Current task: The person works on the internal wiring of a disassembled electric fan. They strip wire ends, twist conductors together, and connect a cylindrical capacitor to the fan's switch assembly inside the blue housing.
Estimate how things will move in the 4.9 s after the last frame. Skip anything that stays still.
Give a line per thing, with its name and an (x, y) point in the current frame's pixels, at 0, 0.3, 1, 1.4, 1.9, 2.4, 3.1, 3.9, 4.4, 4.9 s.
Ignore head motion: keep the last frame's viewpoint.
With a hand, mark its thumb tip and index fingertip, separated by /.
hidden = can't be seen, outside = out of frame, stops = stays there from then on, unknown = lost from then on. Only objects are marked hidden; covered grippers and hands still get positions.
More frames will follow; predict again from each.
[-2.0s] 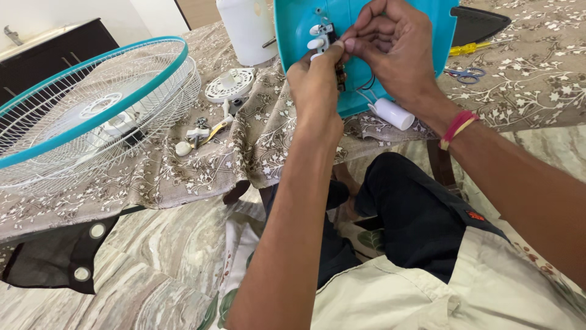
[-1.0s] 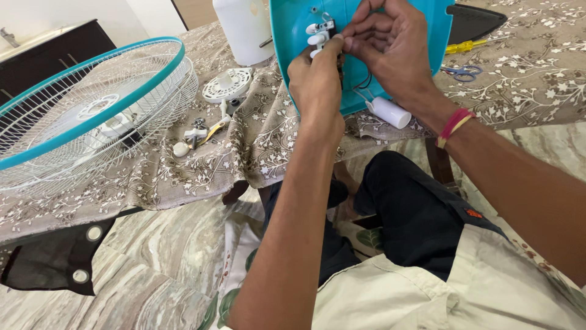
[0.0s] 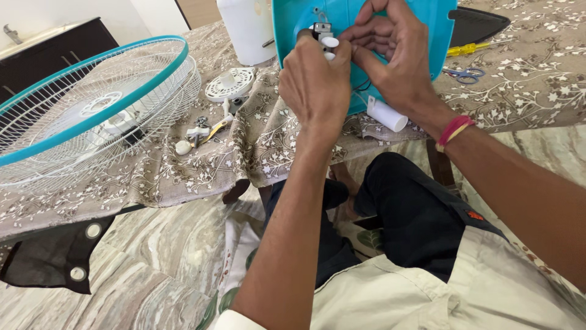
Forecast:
switch assembly with white buttons: (327, 44) (323, 45) (336, 74) (331, 67) (332, 74) (333, 77) (336, 77) (337, 69) stops
thin white wire: hidden hidden hidden hidden hidden (379, 39) (397, 33) (364, 46) (360, 48) (380, 39)
left hand: (345, 42)/(323, 53) (344, 41)/(326, 53) (323, 35)/(337, 57) (320, 33)/(331, 57) (324, 43)/(338, 62) (328, 54)/(336, 62) (331, 59)/(335, 66) (327, 60)/(335, 59) (326, 59)/(343, 61) (326, 59)/(343, 61)
right hand: (351, 49)/(366, 27) (346, 48)/(364, 28) (350, 51)/(345, 44) (343, 63)/(342, 49) (344, 54)/(341, 49) (389, 39)/(389, 32) (403, 46)/(414, 28) (374, 36)/(367, 30) (361, 43)/(363, 39) (361, 58)/(371, 33)

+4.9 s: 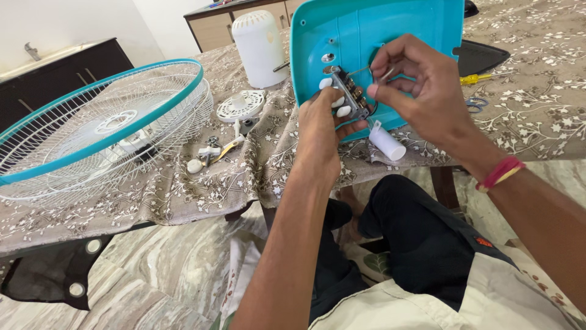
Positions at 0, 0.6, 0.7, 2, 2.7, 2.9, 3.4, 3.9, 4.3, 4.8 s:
switch assembly with white buttons: (346, 94) (344, 98) (342, 95) (374, 121) stops
thin white wire: (387, 74) (399, 65) (400, 65) (373, 79) (372, 86) (370, 83) (370, 85) (371, 85) (370, 86) (363, 95)
left hand: (335, 90)/(351, 92) (339, 96)/(338, 98) (340, 94)/(330, 95) (361, 83)/(355, 86) (364, 88)/(362, 81) (359, 86)/(354, 89) (354, 94)/(362, 104) (350, 87)/(347, 81) (355, 92)/(354, 93) (341, 89)/(347, 105)
right hand: (369, 90)/(378, 69) (395, 72)/(405, 53) (394, 63)/(404, 52) (372, 94)/(383, 67) (373, 93)/(385, 65) (371, 92)/(386, 65) (367, 96)/(380, 81) (369, 93)/(384, 69) (367, 93)/(383, 70) (366, 92)/(380, 75)

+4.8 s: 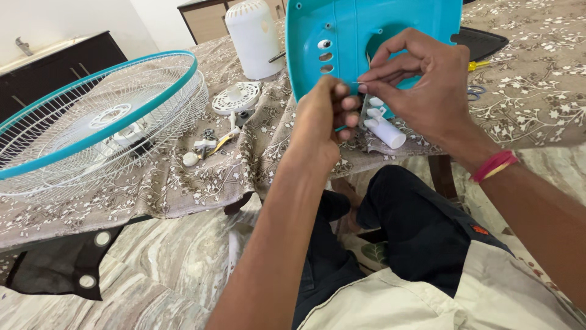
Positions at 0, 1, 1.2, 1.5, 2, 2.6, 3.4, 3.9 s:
switch assembly with white buttons: (369, 110) (362, 73) (348, 67) stops
thin white wire: (361, 82) (386, 44) (381, 46) (371, 56) (363, 55) (361, 58) stops
left hand: (338, 77)/(345, 93) (353, 65)/(359, 69) (338, 63)/(342, 63) (339, 58)/(337, 58) (341, 59)/(332, 58) (342, 58)/(331, 57) (342, 58)/(330, 57) (333, 61)/(342, 66)
right hand: (364, 79)/(378, 61) (391, 53)/(393, 42) (388, 48)/(389, 43) (377, 56)/(376, 54) (369, 55)/(366, 56) (370, 58)/(364, 60) (362, 61)/(356, 54) (362, 54)/(359, 58)

